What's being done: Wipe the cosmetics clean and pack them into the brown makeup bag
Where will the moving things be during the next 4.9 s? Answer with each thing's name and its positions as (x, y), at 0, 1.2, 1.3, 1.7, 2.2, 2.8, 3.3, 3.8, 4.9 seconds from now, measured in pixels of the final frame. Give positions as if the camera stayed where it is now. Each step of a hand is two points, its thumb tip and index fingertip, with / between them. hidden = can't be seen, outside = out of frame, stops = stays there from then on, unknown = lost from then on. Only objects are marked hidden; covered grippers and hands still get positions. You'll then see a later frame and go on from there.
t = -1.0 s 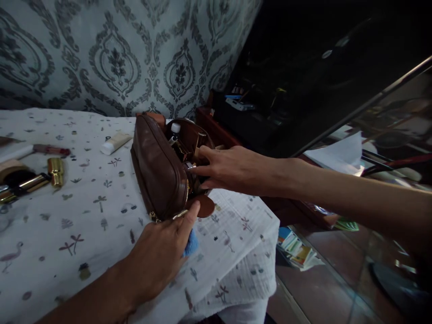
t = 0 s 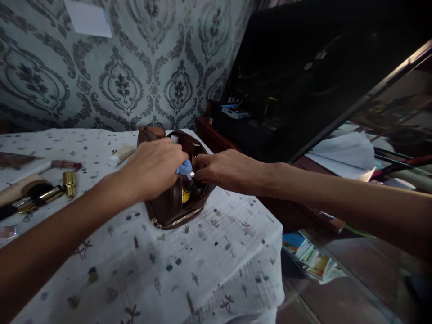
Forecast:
blue cleaning cloth: (184, 168) (192, 176) (192, 177) (187, 176) (191, 173) (191, 170) (173, 174) (151, 196) (162, 184)
left hand: (175, 169)/(175, 170) (202, 187)/(184, 178) (203, 186)/(186, 177) (186, 184)/(184, 179) (184, 177)/(184, 177) (186, 174)/(186, 175) (192, 174)/(184, 176) (159, 184)/(174, 174) (187, 179)/(187, 173)
right hand: (206, 175)/(203, 181) (202, 173)/(201, 158) (203, 173)/(200, 158) (204, 174)/(200, 159) (202, 174)/(199, 157) (201, 174)/(198, 158) (202, 174)/(204, 150) (212, 205)/(202, 204) (201, 183)/(218, 159)

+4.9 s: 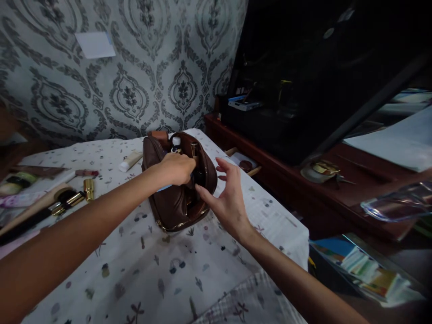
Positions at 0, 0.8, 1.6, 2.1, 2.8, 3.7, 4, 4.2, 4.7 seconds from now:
blue cleaning cloth: (164, 187) (190, 176) (186, 171) (195, 174) (199, 176) (152, 206) (152, 207) stops
left hand: (188, 182)/(189, 175) (192, 186)/(191, 167) (194, 182)/(195, 173) (204, 185)/(202, 178) (202, 185)/(202, 178) (153, 199)/(166, 185) (153, 200)/(164, 185) (150, 202)/(161, 186) (150, 202)/(158, 187)
right hand: (198, 185)/(214, 159) (199, 188)/(194, 173) (200, 188)/(195, 170) (198, 192)/(204, 155) (203, 191)/(206, 172) (211, 204)/(203, 201) (179, 199)/(186, 199) (181, 209)/(185, 192) (187, 208)/(195, 187)

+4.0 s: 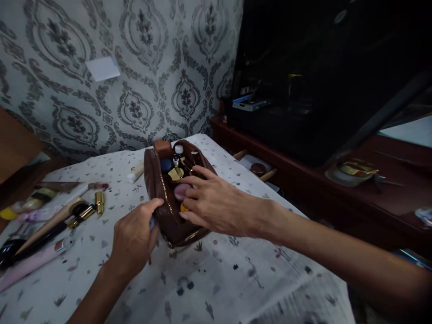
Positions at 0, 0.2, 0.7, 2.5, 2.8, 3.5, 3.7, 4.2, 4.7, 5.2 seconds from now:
blue cleaning cloth: (152, 222) (151, 221) (151, 223) hidden (137, 205) (120, 209) (109, 228) (91, 252) (99, 246) (109, 238)
cream tube with white cap: (136, 172) (136, 172) (136, 172) (136, 172) (136, 172) (134, 176) (129, 189) (124, 224) (118, 230) (123, 228)
left hand: (153, 215)/(163, 199) (151, 216)/(161, 200) (152, 217)/(158, 201) (154, 218)/(166, 195) (137, 203)/(136, 184) (130, 185)/(128, 177) (124, 197)/(121, 187) (108, 240)/(115, 223) (95, 253)/(110, 223) (112, 240)/(119, 221)
right hand: (179, 213)/(187, 213) (183, 224)/(187, 204) (190, 221)/(198, 198) unknown

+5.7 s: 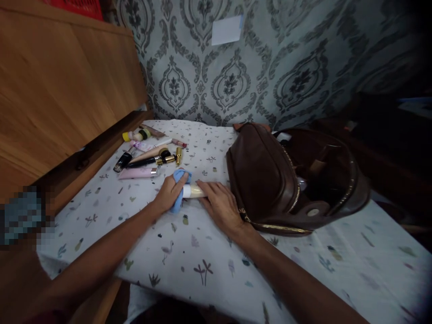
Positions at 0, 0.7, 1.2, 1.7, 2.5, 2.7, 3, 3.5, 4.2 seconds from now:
cream tube with white cap: (195, 192) (201, 191) (197, 199) (197, 192) (198, 197) (193, 191) (195, 193) (192, 202) (191, 200)
left hand: (189, 172)/(188, 183) (192, 183)/(192, 175) (182, 171)/(180, 184) (187, 172)/(184, 181) (185, 173)/(188, 174) (184, 171)/(184, 175) (185, 173)/(184, 176) (183, 169)/(186, 176) (183, 168)/(187, 176)
right hand: (202, 196)/(195, 184) (197, 198)/(198, 183) (202, 184)/(188, 199) (197, 200)/(195, 184) (206, 182)/(197, 192) (193, 200)/(199, 186) (197, 204)/(199, 187) (198, 196)/(195, 198) (193, 202)/(191, 198)

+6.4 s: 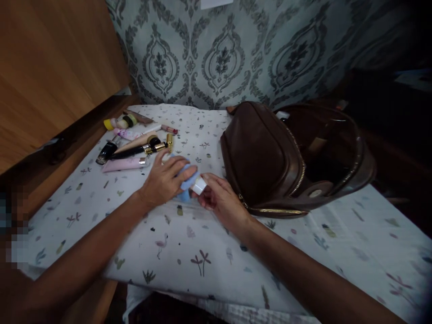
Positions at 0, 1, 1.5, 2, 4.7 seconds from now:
blue cleaning cloth: (186, 180) (192, 184) (164, 170) (164, 164) hidden
cream tube with white cap: (192, 182) (198, 186) (183, 181) (188, 173) hidden
left hand: (193, 182)/(198, 172) (198, 187)/(203, 171) (172, 159)/(167, 167) (172, 165)/(175, 155) unknown
right hand: (201, 174)/(200, 184) (200, 174)/(202, 188) (196, 174)/(192, 187) (200, 171)/(202, 187) unknown

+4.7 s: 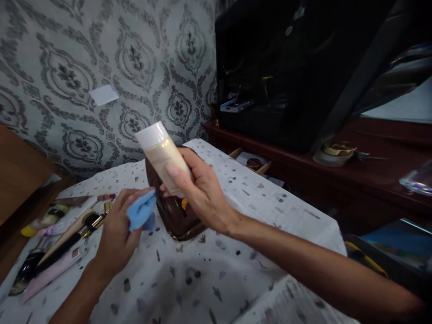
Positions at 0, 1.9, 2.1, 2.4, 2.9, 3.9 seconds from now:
brown leather makeup bag: (177, 200) (181, 193) (181, 193) (181, 193) (187, 188) (187, 188)
blue cleaning cloth: hidden (151, 213) (151, 213) (152, 212) (156, 210) (51, 236)
cream tube with white cap: (165, 160) (164, 177) (164, 175) (164, 171) (164, 171) hidden
right hand: (166, 165)/(159, 161) (173, 177)/(162, 172) unknown

